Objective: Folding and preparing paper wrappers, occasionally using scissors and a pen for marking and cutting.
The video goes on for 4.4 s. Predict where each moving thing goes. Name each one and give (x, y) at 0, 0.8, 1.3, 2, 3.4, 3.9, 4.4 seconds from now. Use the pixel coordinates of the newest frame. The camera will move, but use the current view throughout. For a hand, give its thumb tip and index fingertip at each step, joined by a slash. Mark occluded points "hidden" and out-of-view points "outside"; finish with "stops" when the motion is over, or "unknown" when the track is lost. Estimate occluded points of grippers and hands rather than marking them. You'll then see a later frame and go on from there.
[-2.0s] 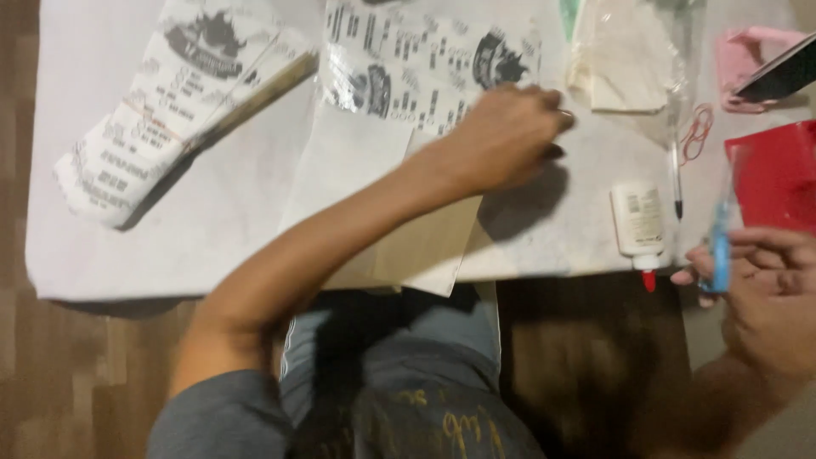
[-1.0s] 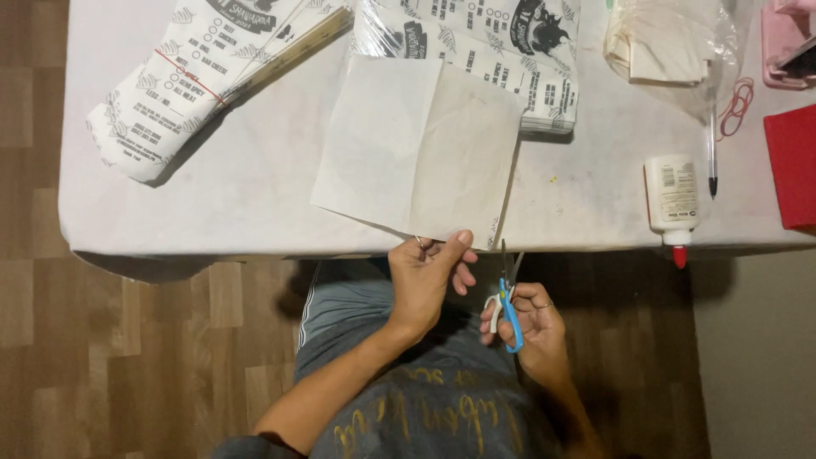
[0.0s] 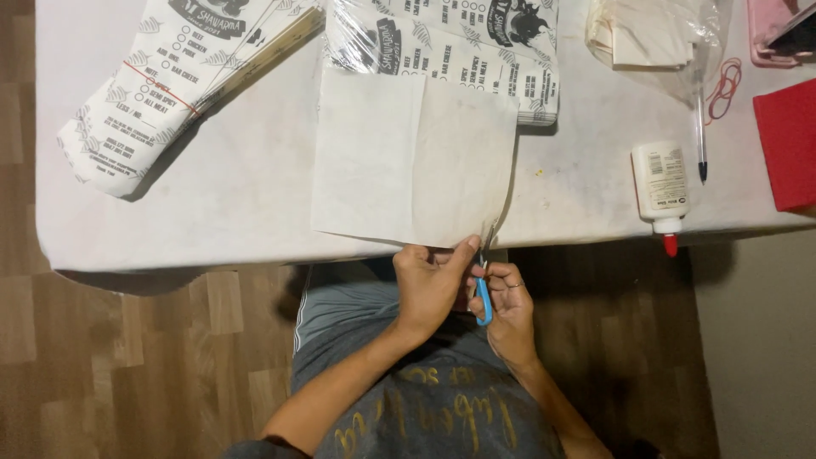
blue and white scissors: (483, 273) (479, 266) (478, 265) (479, 264) (480, 284) (442, 267) (440, 261)
creased plain white paper sheet: (414, 158) (407, 161) (402, 162) (399, 161) (413, 139) (436, 113) (441, 126)
small handwritten paper strip: hidden hidden hidden hidden (438, 255) (402, 220) (408, 233)
left hand: (476, 240)/(476, 268) (477, 233)/(471, 263) (475, 233)/(469, 255) (479, 233)/(468, 256) (429, 232)/(420, 246) (403, 199)/(400, 198) (413, 207)/(404, 197)
right hand: (469, 298)/(483, 270) (467, 293)/(477, 269) (469, 291)/(477, 269) (469, 291)/(476, 271) (480, 319)/(474, 283) (442, 299)/(440, 263) (440, 294)/(438, 260)

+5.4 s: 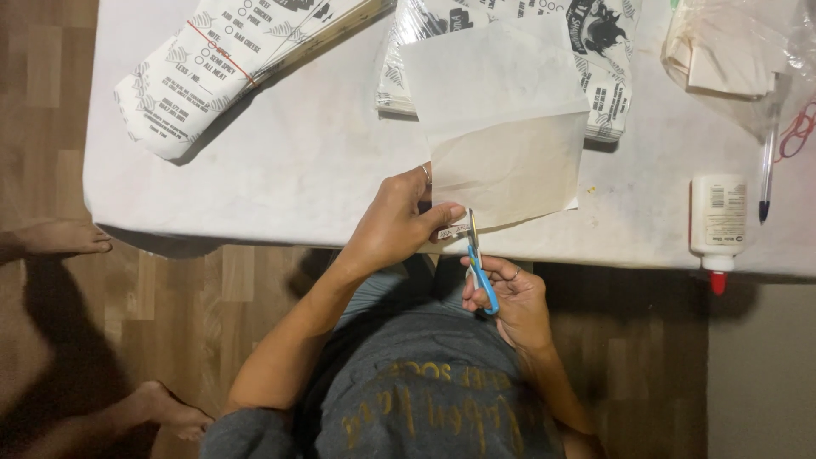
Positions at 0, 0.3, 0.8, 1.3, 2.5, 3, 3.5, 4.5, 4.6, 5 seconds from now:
blue and white scissors: (477, 261) (476, 262) (476, 261) (476, 258) (639, 176) (641, 186) stops
creased plain white paper sheet: (497, 124) (496, 123) (498, 122) (504, 120) (498, 116) (494, 149) outside (698, 107) stops
small handwritten paper strip: (454, 232) (453, 231) (453, 230) (458, 227) (425, 200) (422, 171) (426, 193) (455, 202) (461, 206) (472, 215)
left hand: (464, 203)/(449, 192) (464, 205)/(450, 193) (468, 205)/(454, 190) (453, 223)/(442, 174) (424, 196)/(421, 189) (416, 172)/(420, 160) (429, 185)/(430, 173) (457, 202)/(456, 178) (463, 206)/(464, 177) (462, 220)/(464, 185)
right hand: (470, 291)/(469, 259) (470, 291)/(468, 259) (469, 290)/(469, 258) (467, 288)/(467, 258) (627, 184)/(653, 160) (541, 137)/(549, 130) outside (732, 85)/(756, 65) (617, 130)/(619, 126) (480, 211)/(482, 216)

